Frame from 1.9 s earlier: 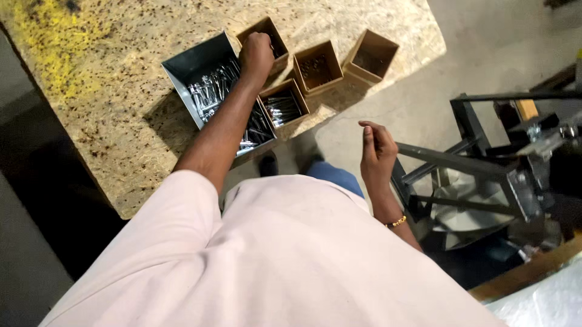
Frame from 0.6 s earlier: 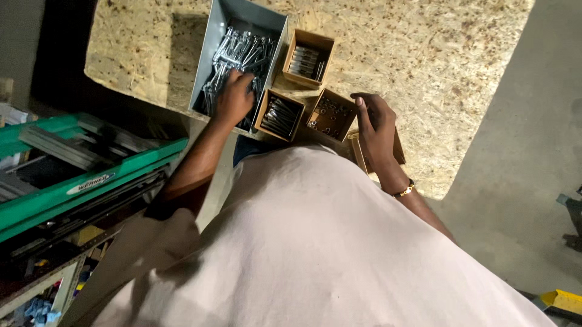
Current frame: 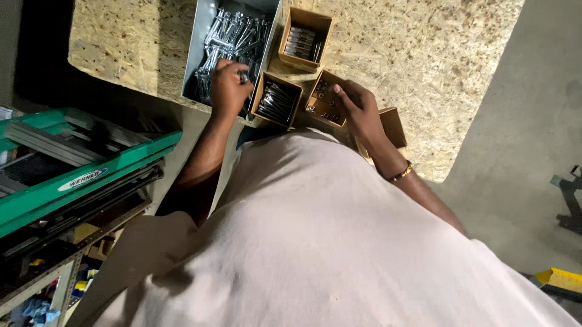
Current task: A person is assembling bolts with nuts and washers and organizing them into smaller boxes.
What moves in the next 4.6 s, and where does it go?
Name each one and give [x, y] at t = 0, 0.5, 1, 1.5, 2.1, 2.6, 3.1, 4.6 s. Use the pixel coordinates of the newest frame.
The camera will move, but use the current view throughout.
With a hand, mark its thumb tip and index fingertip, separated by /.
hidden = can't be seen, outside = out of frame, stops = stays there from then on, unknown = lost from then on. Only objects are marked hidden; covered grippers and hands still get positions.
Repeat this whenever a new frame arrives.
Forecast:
silver bolt: [244, 76] [315, 93] [345, 106] [345, 106] [340, 105] [335, 109] [337, 104] [388, 101]
left hand: [248, 81]/[247, 69] [307, 86]/[306, 82] [342, 97]/[341, 102] [350, 93]/[337, 107] [342, 92]/[337, 105] [345, 88]/[339, 104] [340, 92]/[334, 102] [396, 112]/[393, 94]
right hand: [334, 86]/[340, 103] [324, 92]/[322, 105] [352, 106]/[351, 118] [348, 112]/[340, 109] [340, 109]/[344, 106] [326, 110]/[337, 107] [335, 110]/[344, 105] [440, 90]/[423, 101]

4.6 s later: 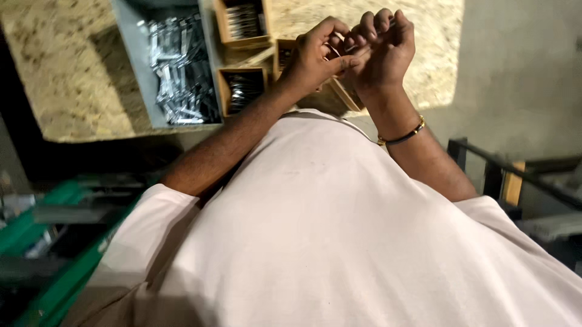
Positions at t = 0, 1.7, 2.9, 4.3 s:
left hand: [359, 59]/[348, 41] [221, 107]/[220, 105] [175, 132]/[173, 133] [256, 61]/[238, 33]
right hand: [396, 14]/[383, 34] outside/[245, 4] [201, 88]/[196, 87] [237, 33]/[258, 39]

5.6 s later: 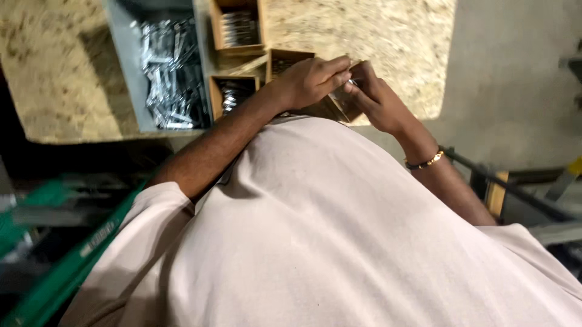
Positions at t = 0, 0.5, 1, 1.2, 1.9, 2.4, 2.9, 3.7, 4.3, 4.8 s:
silver bolt: [352, 83] [319, 82] [299, 75] [292, 79] [290, 81] [298, 72] [298, 75] [305, 72] [303, 73] [308, 76]
left hand: [347, 79]/[338, 79] [322, 72]/[309, 82] [294, 65]/[292, 70] [293, 58]/[286, 69] [291, 59]/[285, 68] [296, 59]/[294, 55] [296, 58]/[302, 71] [298, 53]/[304, 67] [296, 61]/[298, 71] [304, 58]/[298, 76]
right hand: [347, 89]/[353, 83] [313, 89]/[326, 87] [295, 80]/[303, 73] [288, 87]/[292, 71] [287, 88]/[292, 71] [303, 84]/[299, 60] [299, 83]/[297, 65] [306, 85]/[304, 63] [302, 87]/[302, 66] [306, 83]/[311, 77]

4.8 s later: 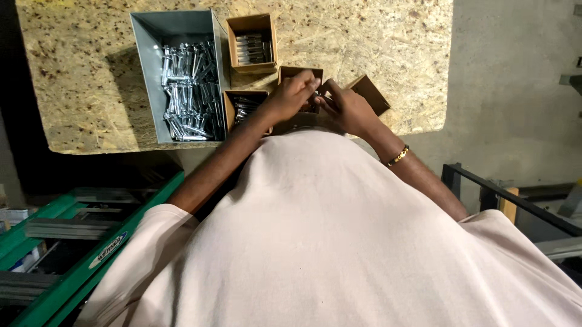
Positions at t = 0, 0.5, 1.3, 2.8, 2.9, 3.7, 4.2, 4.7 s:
left hand: [316, 77]/[310, 94] [306, 79]/[305, 93] [268, 68]/[259, 80] [249, 113]/[247, 116] [250, 112]/[248, 114] [208, 98]/[204, 92] [216, 75]/[213, 76] [296, 85]/[292, 68]
right hand: [318, 100]/[322, 94] [311, 99]/[311, 85] [367, 85]/[376, 90] [261, 42]/[267, 49] [261, 34]/[268, 43] [256, 65]/[252, 68] [278, 72]/[278, 83] [303, 48]/[277, 44]

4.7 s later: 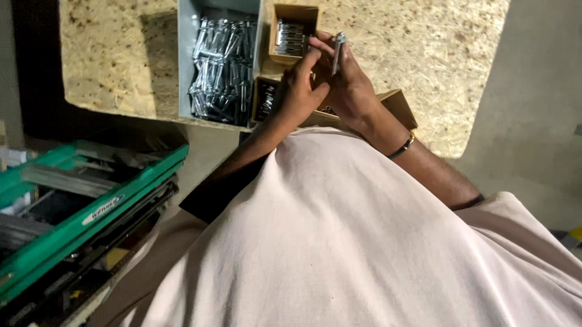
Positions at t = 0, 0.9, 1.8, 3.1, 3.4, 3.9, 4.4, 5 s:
silver bolt: [337, 53] [373, 59] hidden [345, 90] stops
left hand: [328, 82]/[328, 65] [345, 74]/[328, 84] [347, 83]/[339, 91] [344, 80]/[346, 87] [346, 82]/[347, 84] [347, 79]/[343, 90] [346, 75]/[340, 91] [348, 78]/[337, 91]
right hand: [345, 46]/[318, 36] [357, 67]/[363, 71] [347, 99]/[353, 87] [344, 100]/[347, 89] stops

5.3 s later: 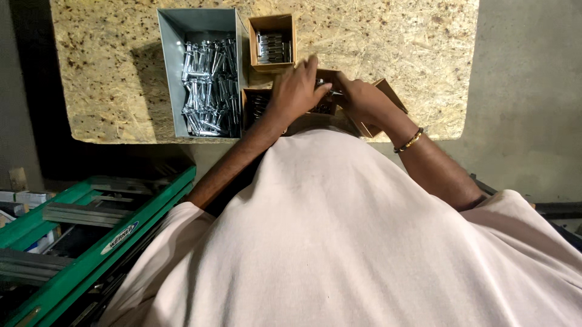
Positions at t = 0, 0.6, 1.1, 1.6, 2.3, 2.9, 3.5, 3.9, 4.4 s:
left hand: [332, 82]/[315, 62] [326, 83]/[309, 83] [310, 89]/[297, 80] [259, 110]/[257, 112] [185, 132]/[186, 125] [163, 112]/[164, 105] [187, 122]/[186, 114] [211, 108]/[199, 87] [211, 119]/[209, 110]
right hand: [333, 100]/[339, 85] [368, 106]/[395, 112] [325, 59]/[323, 71] [278, 48]/[274, 41] [288, 24]/[289, 31] [274, 40]/[273, 48] [289, 53]/[293, 54] [264, 66]/[258, 65] [304, 119]/[297, 112]

